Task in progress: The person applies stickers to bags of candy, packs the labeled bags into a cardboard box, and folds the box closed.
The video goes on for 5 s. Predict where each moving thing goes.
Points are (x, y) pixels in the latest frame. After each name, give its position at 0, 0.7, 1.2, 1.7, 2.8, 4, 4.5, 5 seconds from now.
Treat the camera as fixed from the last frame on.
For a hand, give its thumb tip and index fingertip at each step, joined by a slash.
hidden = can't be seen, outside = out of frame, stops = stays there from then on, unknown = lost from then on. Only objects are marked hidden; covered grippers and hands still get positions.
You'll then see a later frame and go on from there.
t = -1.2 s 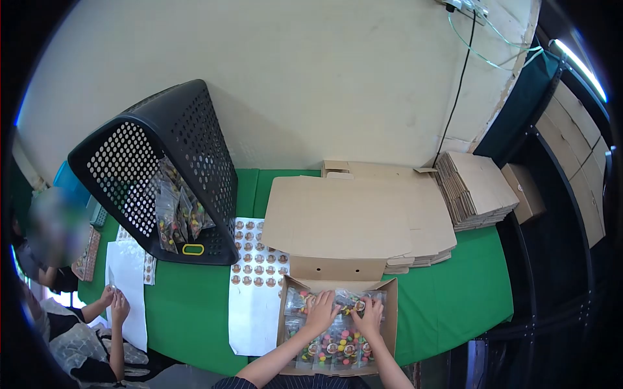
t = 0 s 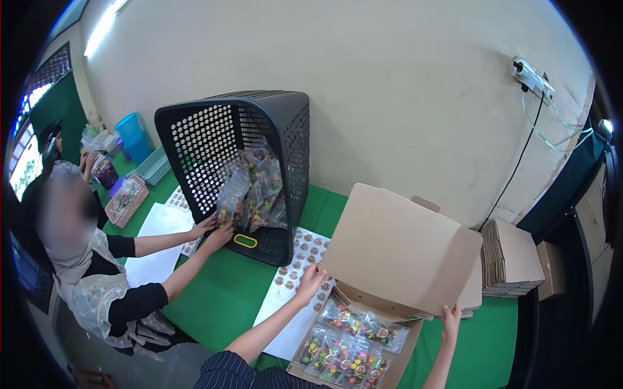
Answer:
cardboard box with hinged lid: (365, 321) (368, 347) (363, 353) (361, 341) (357, 345) (358, 348) (359, 346) (361, 342)
left hand: (324, 271)/(324, 269) (315, 322)/(323, 306) (316, 320)/(323, 324) (316, 325)/(319, 316) (317, 339)/(306, 321) (317, 350)/(306, 334) (316, 361)/(304, 343) (317, 361)/(304, 344)
right hand: (446, 308)/(450, 299) (411, 360)/(419, 348) (425, 350)/(411, 345) (410, 338)/(411, 332) outside/(351, 366) outside/(349, 372) outside/(349, 373) (338, 377)/(350, 364)

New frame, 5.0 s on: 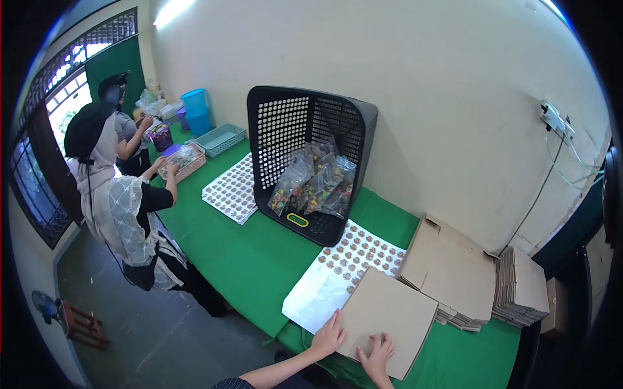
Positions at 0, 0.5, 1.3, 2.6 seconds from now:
cardboard box with hinged lid: (386, 322) (382, 318) (378, 342) (400, 337)
left hand: (346, 331)/(338, 312) (331, 313)/(334, 299) (309, 293)/(311, 276) (308, 293)/(310, 277)
right hand: (360, 351)/(374, 339) (346, 295)/(367, 283) (339, 323)/(353, 308) (351, 292)/(355, 291)

